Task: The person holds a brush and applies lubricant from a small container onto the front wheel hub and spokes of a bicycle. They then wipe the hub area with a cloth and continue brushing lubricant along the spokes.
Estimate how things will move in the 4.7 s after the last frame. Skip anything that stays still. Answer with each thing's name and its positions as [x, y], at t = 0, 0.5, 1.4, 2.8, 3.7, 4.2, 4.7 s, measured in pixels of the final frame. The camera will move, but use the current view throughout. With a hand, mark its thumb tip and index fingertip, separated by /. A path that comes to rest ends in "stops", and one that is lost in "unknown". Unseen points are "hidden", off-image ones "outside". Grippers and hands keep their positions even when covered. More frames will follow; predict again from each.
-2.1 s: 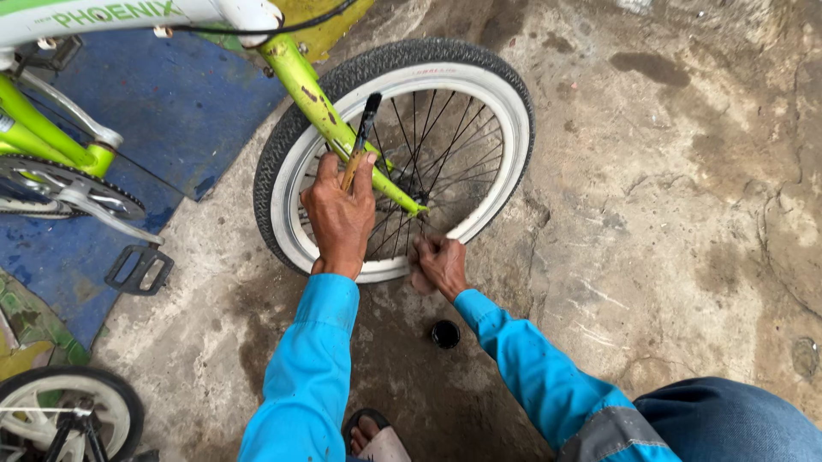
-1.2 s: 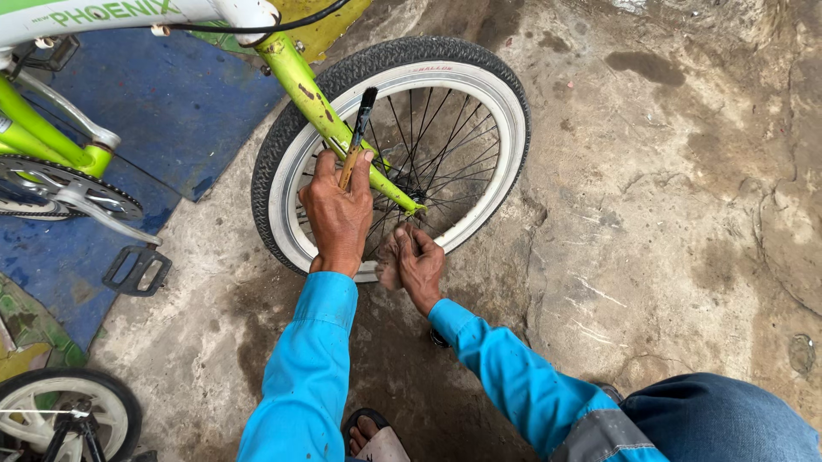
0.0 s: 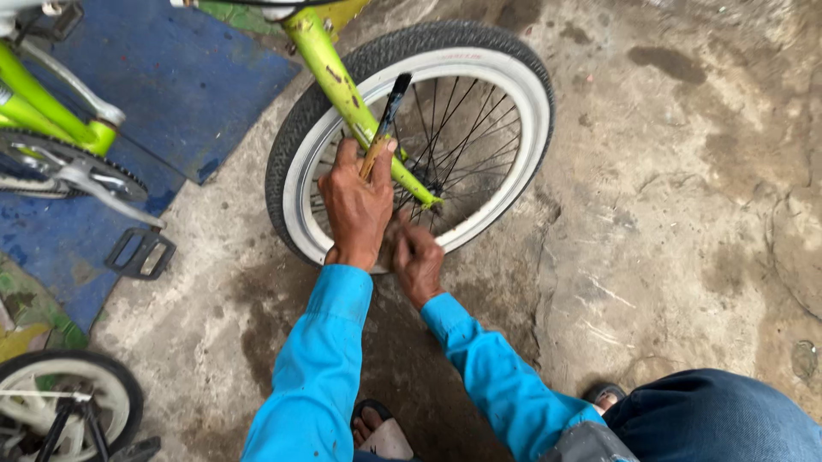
wooden-handled paintbrush: [384, 127] [383, 131] [393, 132] [387, 136] [237, 185] stops
dirty brown cloth: [399, 244] [375, 257] [388, 254] [394, 265] [344, 258] [313, 267] [305, 266]
green bicycle's white-rimmed front wheel: [411, 149] [409, 154] [422, 156] [423, 160] [398, 177] [393, 175] [399, 171]
left hand: [391, 145]/[374, 150] [393, 151]/[377, 154] [402, 152]/[387, 156] [400, 156]/[386, 154] [253, 205]/[239, 193] stops
right hand: [391, 217]/[392, 207] [351, 243]/[356, 228] [362, 224]/[363, 227] [398, 231]/[402, 213] [350, 232]/[348, 224] [313, 257]/[301, 249] [301, 267]/[287, 244]

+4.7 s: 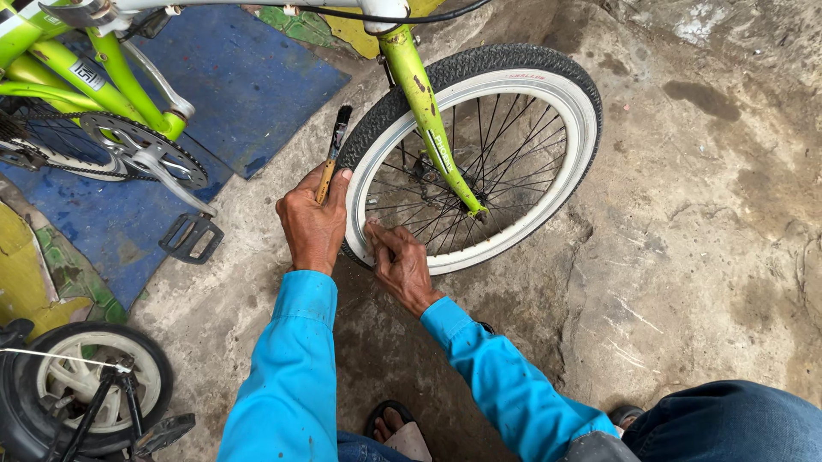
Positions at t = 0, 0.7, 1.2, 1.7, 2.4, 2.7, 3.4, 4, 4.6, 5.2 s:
wooden-handled paintbrush: [333, 155] [334, 157] [346, 158] [356, 157] [364, 156] [366, 155] [373, 150] [378, 143] [383, 141] [378, 145]
dirty brown cloth: [376, 234] [416, 234] [423, 243] [551, 239] [558, 235] [548, 230] [566, 176] [560, 212] [550, 207] [550, 212]
green bicycle's white-rimmed front wheel: [467, 160] [468, 167] [481, 166] [492, 171] [499, 171] [502, 169] [509, 158] [511, 153] [515, 148] [511, 157]
left hand: [345, 175]/[332, 164] [344, 175]/[332, 164] [357, 172]/[342, 159] [369, 177]/[353, 164] [377, 175]/[358, 163] [379, 172]/[363, 159] [386, 164]/[371, 150] [388, 157]/[376, 141] [395, 150]/[381, 134] [387, 160]/[375, 144]
right hand: [373, 234]/[364, 213] [424, 217]/[422, 201] [427, 242]/[417, 224] [569, 211]/[575, 198] [566, 207]/[556, 197] [556, 205]/[550, 192] [569, 177]/[570, 165] [566, 189]/[559, 182] [546, 176]/[537, 174] [550, 198]/[542, 188]

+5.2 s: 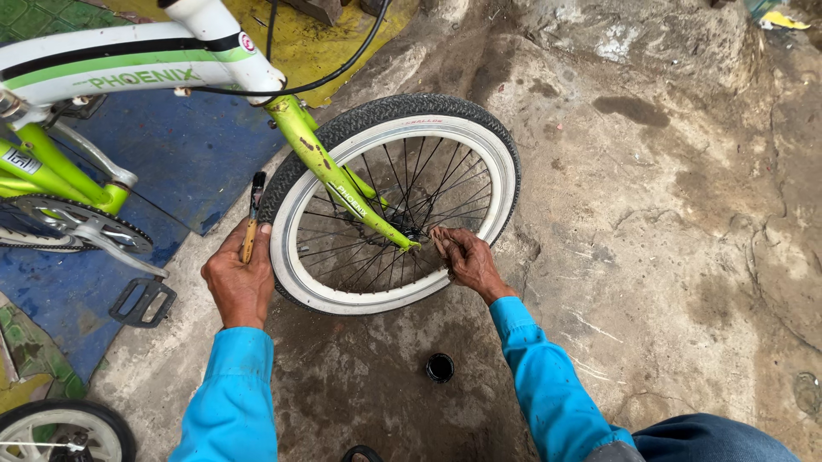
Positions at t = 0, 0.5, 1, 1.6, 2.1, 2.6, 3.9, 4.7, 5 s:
wooden-handled paintbrush: [253, 218] [209, 197] [250, 207] [350, 193] [443, 293] [447, 361] [462, 380] stops
dirty brown cloth: [444, 248] [439, 262] [458, 249] [470, 236] [462, 242] [467, 252] stops
green bicycle's white-rimmed front wheel: [389, 205] [395, 211] [416, 201] [445, 186] [415, 198] [411, 198] stops
left hand: [264, 231]/[251, 218] [255, 217]/[242, 208] [293, 206]/[293, 220] [360, 199]/[351, 200] [428, 310]/[424, 324] [446, 391]/[445, 400] [465, 408]/[458, 413] stops
right hand: [440, 235]/[434, 226] [441, 256]/[438, 249] [467, 246]/[457, 237] [476, 230]/[471, 225] [465, 233]/[462, 235] [468, 247]/[464, 243] stops

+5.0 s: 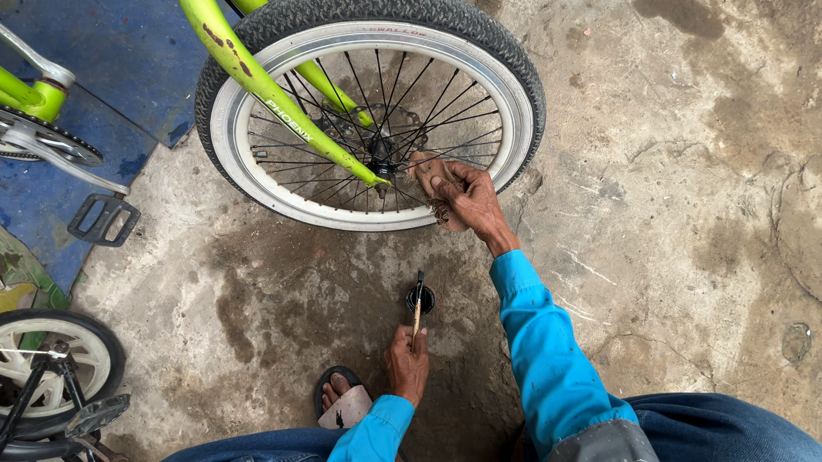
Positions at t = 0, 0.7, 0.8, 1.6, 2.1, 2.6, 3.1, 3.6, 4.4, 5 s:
dirty brown cloth: [434, 187] [436, 184] [436, 184] [433, 183] [431, 180] [422, 184] [427, 178] [423, 182] [466, 187] [443, 190]
green bicycle's white-rimmed front wheel: [370, 114] [372, 111] [372, 111] [371, 112] [374, 110] [377, 109] [387, 99] [385, 99] [374, 106] [360, 107]
left hand: [424, 332]/[420, 341] [432, 330]/[415, 326] [428, 329]/[417, 330] [429, 329]/[416, 325] [411, 294]/[388, 292] [391, 193]/[363, 159] [387, 172]/[365, 114] [383, 178]/[355, 122] [298, 146]/[259, 135] [300, 87]/[261, 68]
right hand: [434, 183]/[433, 168] [436, 180]/[433, 167] [438, 178]/[434, 166] [435, 174]/[432, 166] [435, 164]/[433, 164] [424, 171]/[412, 167] [420, 172]/[401, 160] [419, 167]/[407, 167] [477, 169]/[465, 161] [444, 162]/[434, 169]

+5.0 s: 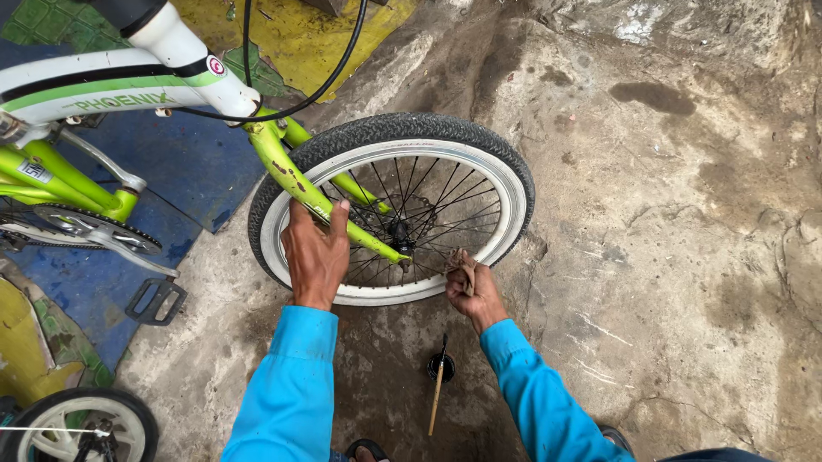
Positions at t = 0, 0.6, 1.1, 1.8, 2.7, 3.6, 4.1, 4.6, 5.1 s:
dirty brown cloth: [462, 269] [472, 250] [464, 274] [459, 292] [453, 291] [467, 290] [457, 248] [429, 254] [439, 264]
left hand: [345, 202]/[314, 189] [338, 210]/[315, 206] [348, 218]/[319, 227] [430, 260]/[423, 285] [422, 260]/[423, 287] [430, 286]/[426, 288] [339, 203]/[325, 212] [337, 206]/[329, 212] [339, 209]/[324, 204]
right hand: [461, 244]/[453, 252] [479, 221]/[470, 222] [473, 252]/[465, 249] [470, 273]/[460, 279] [466, 284]/[457, 262] [476, 264]/[464, 259] [454, 245]/[459, 239] [420, 259]/[436, 267] [423, 259]/[420, 258]

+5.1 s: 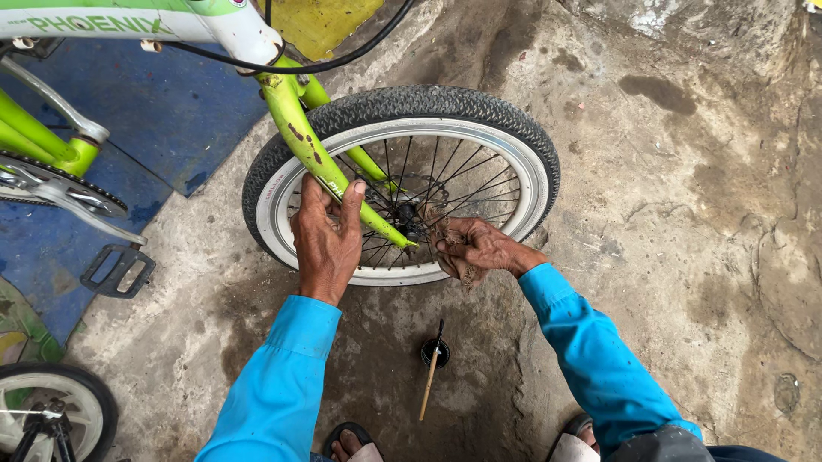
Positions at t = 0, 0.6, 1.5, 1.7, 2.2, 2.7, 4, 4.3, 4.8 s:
dirty brown cloth: [455, 253] [446, 249] [448, 250] [446, 248] [453, 250] [484, 258] [437, 260] [441, 262] [487, 279]
left hand: [362, 187]/[342, 179] [364, 184]/[344, 177] [363, 186]/[341, 182] [363, 186]/[342, 183] [363, 187]/[343, 182] [362, 184]/[341, 182] [358, 188]/[332, 172] [356, 190]/[335, 179] [404, 238]/[376, 221]
right hand: [439, 246]/[434, 244] [435, 242]/[437, 250] [436, 240]/[434, 242] [433, 236]/[427, 236] [443, 239]/[437, 237] [488, 241]/[482, 242] [433, 250]/[435, 243] [431, 247]/[429, 243] [494, 264]/[468, 246]

